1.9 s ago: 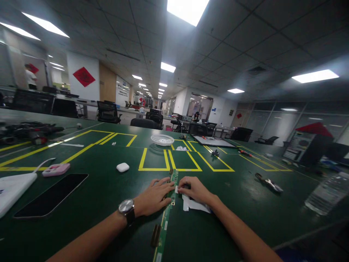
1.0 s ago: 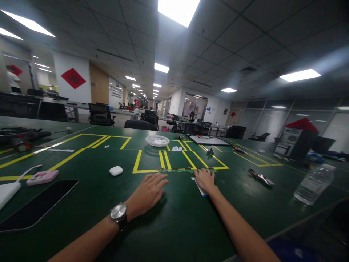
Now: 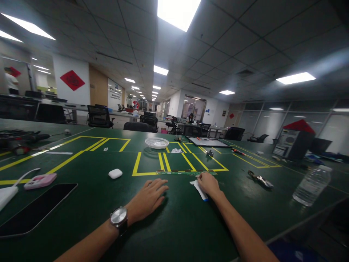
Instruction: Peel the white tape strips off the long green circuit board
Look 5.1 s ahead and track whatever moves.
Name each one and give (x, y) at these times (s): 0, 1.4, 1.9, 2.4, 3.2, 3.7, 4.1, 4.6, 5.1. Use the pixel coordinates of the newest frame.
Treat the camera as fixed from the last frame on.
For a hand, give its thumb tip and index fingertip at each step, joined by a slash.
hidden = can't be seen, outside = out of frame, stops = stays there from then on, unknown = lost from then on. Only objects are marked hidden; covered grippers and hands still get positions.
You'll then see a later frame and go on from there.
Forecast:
long green circuit board: (184, 172) (182, 174) (159, 206) (159, 213) (159, 219) (159, 219) (157, 217) (159, 211) (159, 206)
white ribbon strip with blue end: (200, 190) (200, 199) (200, 199) (191, 202) (188, 212) (186, 212) (186, 211) (184, 211) (198, 195)
left hand: (163, 197)/(170, 190) (161, 194)/(169, 190) (161, 189)/(166, 184) (166, 200)/(168, 191) (166, 203)/(168, 192) (166, 203)/(168, 191) (166, 204)/(170, 192) (166, 205)/(171, 194) (155, 179)/(159, 175)
right hand: (200, 178)/(200, 180) (186, 178)/(189, 176) (169, 211)/(162, 204) (187, 203)/(177, 195) (175, 198)/(173, 196) (172, 197)/(169, 196) (172, 198)/(171, 197) (171, 198)/(171, 197) (168, 195)/(162, 193)

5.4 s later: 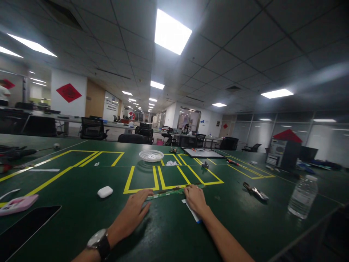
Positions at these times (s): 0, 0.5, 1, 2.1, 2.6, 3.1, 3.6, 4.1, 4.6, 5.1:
long green circuit board: (173, 191) (175, 190) (175, 190) (168, 194) (152, 238) (149, 250) (150, 250) (149, 250) (150, 240) (149, 235)
white ribbon strip with blue end: (192, 211) (192, 211) (189, 214) (183, 217) (183, 217) (173, 224) (176, 240) (177, 238) (178, 236) (191, 213)
left hand: (149, 203)/(154, 195) (152, 213)/(160, 203) (151, 212)/(160, 202) (150, 207)/(160, 198) (154, 211)/(160, 202) (157, 222)/(162, 210) (157, 222)/(162, 211) (157, 222)/(162, 211) (157, 222)/(164, 211) (148, 196)/(153, 194)
right hand: (184, 188)/(183, 192) (186, 189)/(188, 187) (186, 201)/(183, 202) (176, 197)/(178, 191) (164, 228)/(154, 222) (179, 228)/(165, 224) (166, 221)/(163, 218) (164, 220)/(164, 217) (164, 220)/(165, 219) (164, 216)/(155, 213)

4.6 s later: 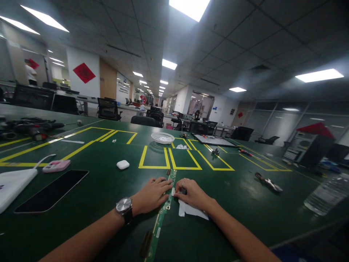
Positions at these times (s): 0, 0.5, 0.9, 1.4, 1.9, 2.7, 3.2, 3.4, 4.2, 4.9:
long green circuit board: (164, 209) (163, 205) (183, 171) (183, 172) (183, 172) (183, 172) (183, 172) (183, 172) (168, 205) (167, 216)
white ribbon strip with blue end: (192, 210) (207, 193) (207, 193) (207, 193) (207, 193) (204, 190) (206, 195) (211, 194) (211, 194) (195, 196)
left hand: (170, 195)/(176, 188) (162, 173)/(166, 172) (173, 194)/(178, 193) (174, 199)/(180, 199) (174, 200)/(181, 200) (173, 200)/(181, 198) (174, 200)/(181, 199) (174, 200)/(181, 199) (169, 191)/(173, 185) (173, 199)/(175, 186)
right hand: (176, 195)/(177, 194) (176, 192)/(168, 188) (196, 170)/(194, 173) (193, 173)/(195, 171) (190, 176)/(195, 170) (198, 179)/(199, 179) (192, 186)/(189, 189) (193, 174)/(192, 172) (176, 205)/(169, 196) (187, 196)/(180, 191)

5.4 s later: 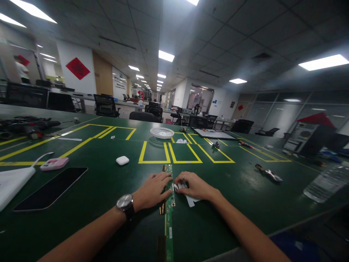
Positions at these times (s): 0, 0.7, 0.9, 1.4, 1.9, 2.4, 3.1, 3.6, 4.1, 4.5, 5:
long green circuit board: (169, 207) (169, 206) (169, 206) (169, 205) (170, 199) (177, 171) (178, 171) (177, 170) (177, 170) (175, 172) (168, 196)
white ribbon strip with blue end: (189, 195) (190, 198) (190, 198) (189, 200) (199, 190) (199, 190) (199, 190) (196, 191) stops
left hand: (173, 191)/(174, 180) (173, 192)/(175, 180) (173, 191)/(175, 180) (173, 191)/(175, 180) (163, 166)/(165, 160) (168, 173)/(170, 167) (169, 176)/(174, 171) (170, 179)/(174, 172) (169, 180)/(174, 172) (168, 174)/(172, 168) (171, 186)/(176, 178)
right hand: (179, 192)/(175, 185) (178, 191)/(173, 182) (177, 191)/(172, 182) (176, 191)/(173, 183) (178, 186)/(167, 185) (190, 169)/(190, 169) (192, 169)/(190, 169) (193, 178)/(191, 177) (186, 180)/(183, 179) (181, 177)/(180, 169) (186, 189)/(177, 186)

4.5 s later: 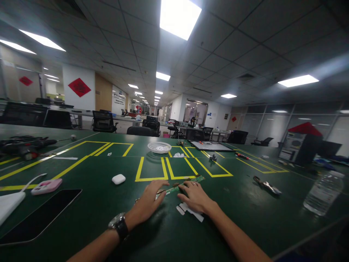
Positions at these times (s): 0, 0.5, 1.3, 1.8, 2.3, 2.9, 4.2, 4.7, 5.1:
long green circuit board: (172, 189) (166, 217) (167, 222) (166, 223) (167, 222) (164, 224) (166, 201) (175, 189) (176, 189)
white ribbon strip with blue end: (192, 210) (192, 210) (187, 208) (193, 218) (190, 219) (189, 216) (199, 209) stops
left hand: (165, 192)/(170, 185) (169, 206)/(173, 196) (169, 209)/(172, 200) (169, 209)/(171, 203) (169, 210)/(171, 203) (168, 210)/(174, 202) (163, 195)/(167, 192) (166, 206)/(172, 201) (167, 206)/(172, 202)
right hand: (178, 195)/(177, 186) (184, 208)/(174, 205) (185, 213)/(173, 206) (179, 204)/(176, 201) (176, 203)/(174, 201) (175, 204)/(174, 204) (183, 189)/(180, 187) (189, 186)/(189, 182) (191, 184)/(189, 182)

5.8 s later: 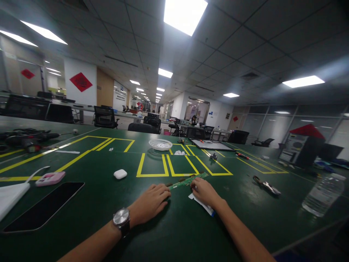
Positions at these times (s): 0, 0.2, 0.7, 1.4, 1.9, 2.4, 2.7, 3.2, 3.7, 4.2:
long green circuit board: (177, 185) (177, 185) (175, 185) (164, 215) (164, 220) (167, 221) (166, 221) (165, 221) (165, 218) (165, 217)
white ribbon strip with blue end: (202, 204) (199, 205) (197, 201) (197, 201) (188, 205) (190, 218) stops
left hand: (167, 202)/(174, 198) (167, 202)/(174, 198) (167, 202)/(173, 198) (166, 197)/(171, 191) (168, 203)/(172, 195) (169, 203)/(172, 195) unknown
right hand: (194, 189)/(191, 189) (190, 194)/(186, 196) (189, 182)/(187, 179) (177, 205)/(169, 199) (187, 206)/(176, 198) (178, 201)/(176, 197) (177, 201)/(174, 197) (175, 202)/(176, 201) (175, 202)/(176, 202) (174, 200)/(168, 198)

